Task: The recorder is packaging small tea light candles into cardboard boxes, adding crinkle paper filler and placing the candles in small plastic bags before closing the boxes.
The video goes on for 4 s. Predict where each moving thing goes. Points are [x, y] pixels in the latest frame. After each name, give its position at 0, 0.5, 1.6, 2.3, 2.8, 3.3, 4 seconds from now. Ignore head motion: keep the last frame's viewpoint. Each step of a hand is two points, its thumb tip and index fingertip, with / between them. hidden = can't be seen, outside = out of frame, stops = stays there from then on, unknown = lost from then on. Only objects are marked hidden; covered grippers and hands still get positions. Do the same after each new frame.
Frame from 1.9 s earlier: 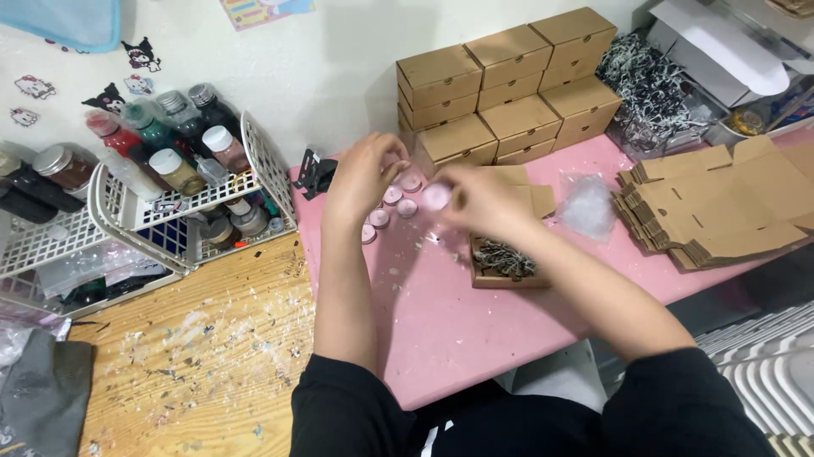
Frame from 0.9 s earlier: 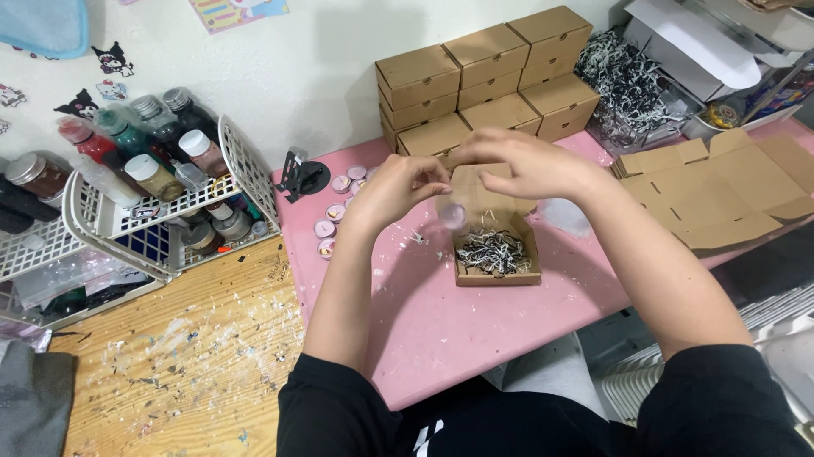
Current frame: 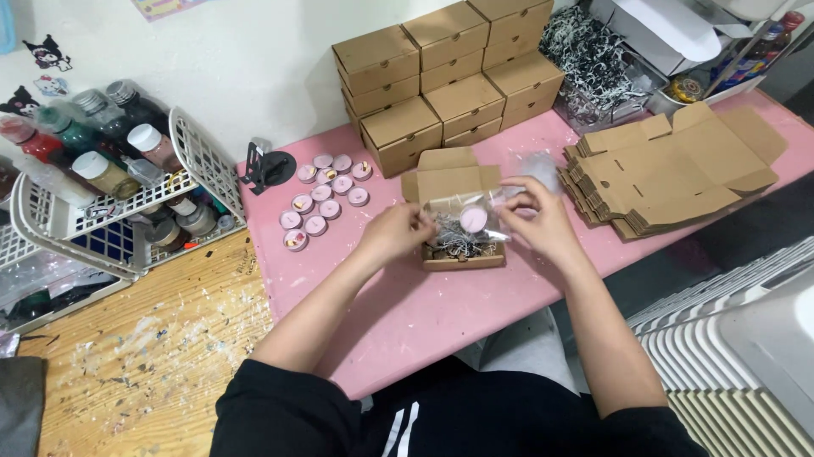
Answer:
brown cardboard box: [460, 228] [459, 226] [487, 204] [466, 206] [461, 203] [461, 200] outside
pink tea light candle: [473, 220] [455, 241] [484, 224] [463, 213] hidden hidden hidden
small clear plastic bag: [468, 216] [454, 239] [484, 220] [463, 214] hidden hidden hidden
clump of black and white crinkle paper: [458, 239] [458, 239] [482, 212] [462, 210] hidden hidden hidden
left hand: [436, 230]/[426, 235] [450, 256]/[431, 206] [475, 253]/[442, 187] [457, 236]/[421, 187] [443, 216]/[431, 190] [452, 236]/[436, 194] [380, 80]/[336, 73]
right hand: [498, 214]/[501, 185] [472, 252]/[473, 243] [533, 189]/[539, 178] [500, 202]/[497, 187] [480, 215]/[487, 194] [475, 225]/[484, 194] outside

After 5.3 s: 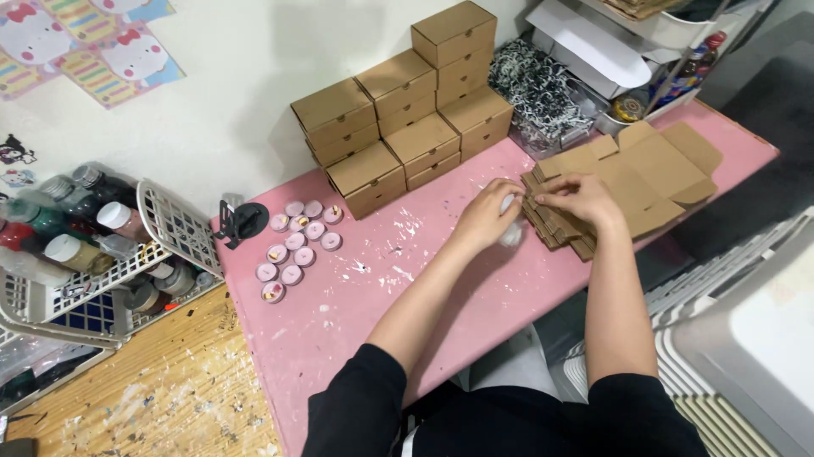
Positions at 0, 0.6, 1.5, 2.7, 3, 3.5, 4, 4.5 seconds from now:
brown cardboard box: [626, 175] [601, 152] [408, 220] [420, 221] [426, 228] [431, 242] [436, 256] [436, 263]
left hand: [520, 201]/[522, 193] [544, 208]/[549, 197] [352, 241]/[343, 219] [405, 270]/[378, 232] [407, 270]/[391, 234] [408, 280]/[380, 233] [427, 249]/[415, 219] [518, 155]/[512, 124]
right hand: [540, 201]/[548, 192] [573, 172]/[579, 181] [461, 267]/[466, 197] [453, 269]/[461, 211] [448, 268]/[460, 212] [446, 282]/[464, 225] [532, 157]/[552, 129] [563, 112]/[570, 95]

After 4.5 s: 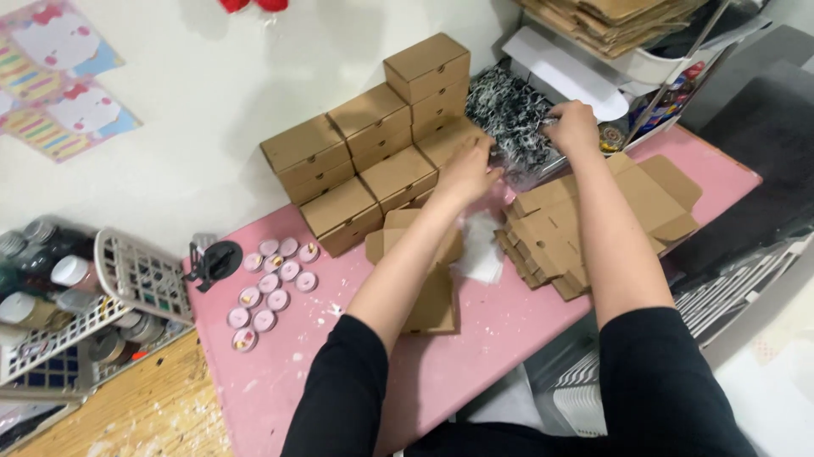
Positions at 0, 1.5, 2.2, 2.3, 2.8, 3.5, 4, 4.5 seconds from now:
clump of black and white crinkle paper: hidden [420, 230] [404, 306] [409, 301] [412, 302] [423, 298] [414, 308] [407, 318]
small clear plastic bag: hidden hidden hidden hidden hidden [478, 239] [463, 250] [397, 267]
left hand: [498, 176]/[491, 145] [402, 238]/[406, 211] [391, 288]/[391, 271] [396, 294]/[392, 279] [397, 306]/[393, 295] [419, 314]/[419, 296] [415, 283]/[408, 266] [387, 259]/[394, 256]
right hand: [543, 131]/[549, 114] [440, 256]/[429, 215] [415, 304]/[413, 293] [421, 286]/[418, 278] [428, 290]/[414, 278] [476, 261]/[476, 252] [476, 240]/[471, 228] [403, 279]/[402, 251]

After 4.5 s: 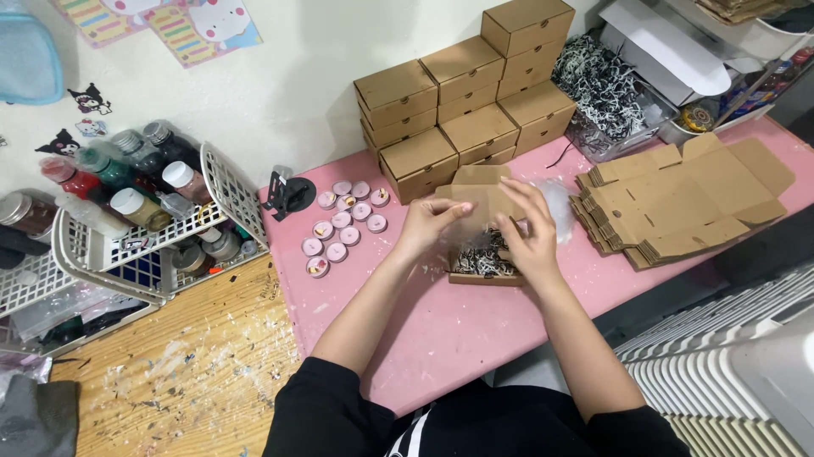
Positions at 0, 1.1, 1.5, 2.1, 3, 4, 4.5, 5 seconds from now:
small clear plastic bag: [477, 213] [457, 240] [448, 248] [435, 254] [379, 190] [422, 199] [487, 206] [495, 227]
pink tea light candle: hidden hidden hidden hidden [409, 206] [418, 210] [484, 216] [493, 233]
left hand: [466, 206]/[470, 205] [464, 240]/[453, 202] [455, 244]/[454, 230] [433, 236]/[434, 226] [373, 200]/[362, 194] [419, 214]/[414, 206] [470, 208]/[454, 201] [472, 230]/[451, 203]
right hand: [488, 222]/[494, 192] [470, 245]/[462, 213] [469, 243]/[472, 233] [451, 233]/[450, 223] [409, 224]/[412, 201] [444, 197]/[433, 166] [522, 212]/[519, 206] [522, 229]/[542, 195]

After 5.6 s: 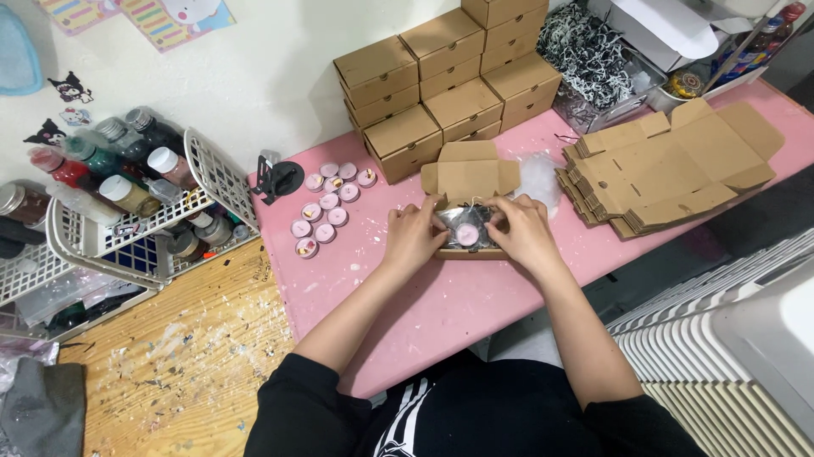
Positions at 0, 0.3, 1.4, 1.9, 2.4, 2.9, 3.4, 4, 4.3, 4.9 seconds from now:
brown cardboard box: [469, 218] [469, 218] [465, 210] [461, 212] [461, 210] [457, 211] [457, 210] [455, 204] [457, 157] [431, 20]
clump of black and white crinkle paper: [468, 232] [468, 232] [462, 214] [462, 217] [461, 218] hidden hidden hidden hidden hidden
pink tea light candle: [467, 234] [467, 234] [458, 221] [454, 218] [454, 219] hidden hidden hidden hidden hidden
left hand: [446, 234]/[438, 197] [447, 224]/[427, 195] [454, 244]/[413, 185] [452, 242]/[413, 193] [446, 229]/[415, 193] [445, 229]/[406, 194] [443, 233]/[406, 194] [452, 237]/[429, 194] [451, 200]/[437, 159] [428, 50]/[407, 22]
right hand: [488, 229]/[483, 203] [478, 241]/[471, 231] [496, 209]/[502, 184] [497, 208]/[495, 189] [493, 206]/[494, 189] [474, 222]/[483, 194] [470, 223]/[480, 195] [468, 231]/[472, 198] [473, 188]/[478, 157] [508, 23]/outside

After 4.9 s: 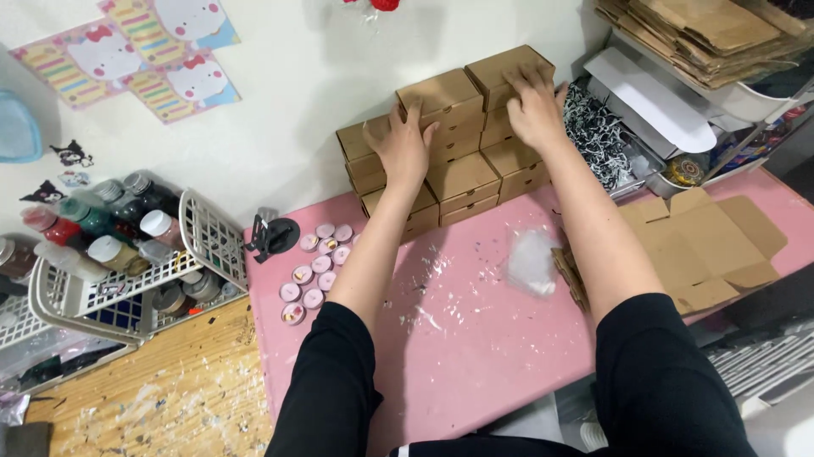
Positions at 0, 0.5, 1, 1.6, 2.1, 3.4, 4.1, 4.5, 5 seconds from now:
brown cardboard box: hidden hidden [680, 243] [679, 242] [569, 203] [466, 286] [471, 259] [473, 279] [465, 295]
left hand: [435, 125]/[416, 99] [462, 120]/[427, 82] [565, 260]/[569, 248] [577, 263]/[586, 244] [544, 236]/[526, 187] [437, 360]/[434, 256] [448, 295]/[439, 268] [436, 298]/[425, 280] [462, 244]/[437, 231]
right hand: [514, 104]/[507, 73] [525, 107]/[548, 66] [586, 251]/[598, 249] [596, 242]/[601, 234] [597, 274]/[578, 251] [492, 304]/[506, 252] [488, 297]/[512, 251] [501, 306]/[510, 285] [603, 175]/[632, 152]

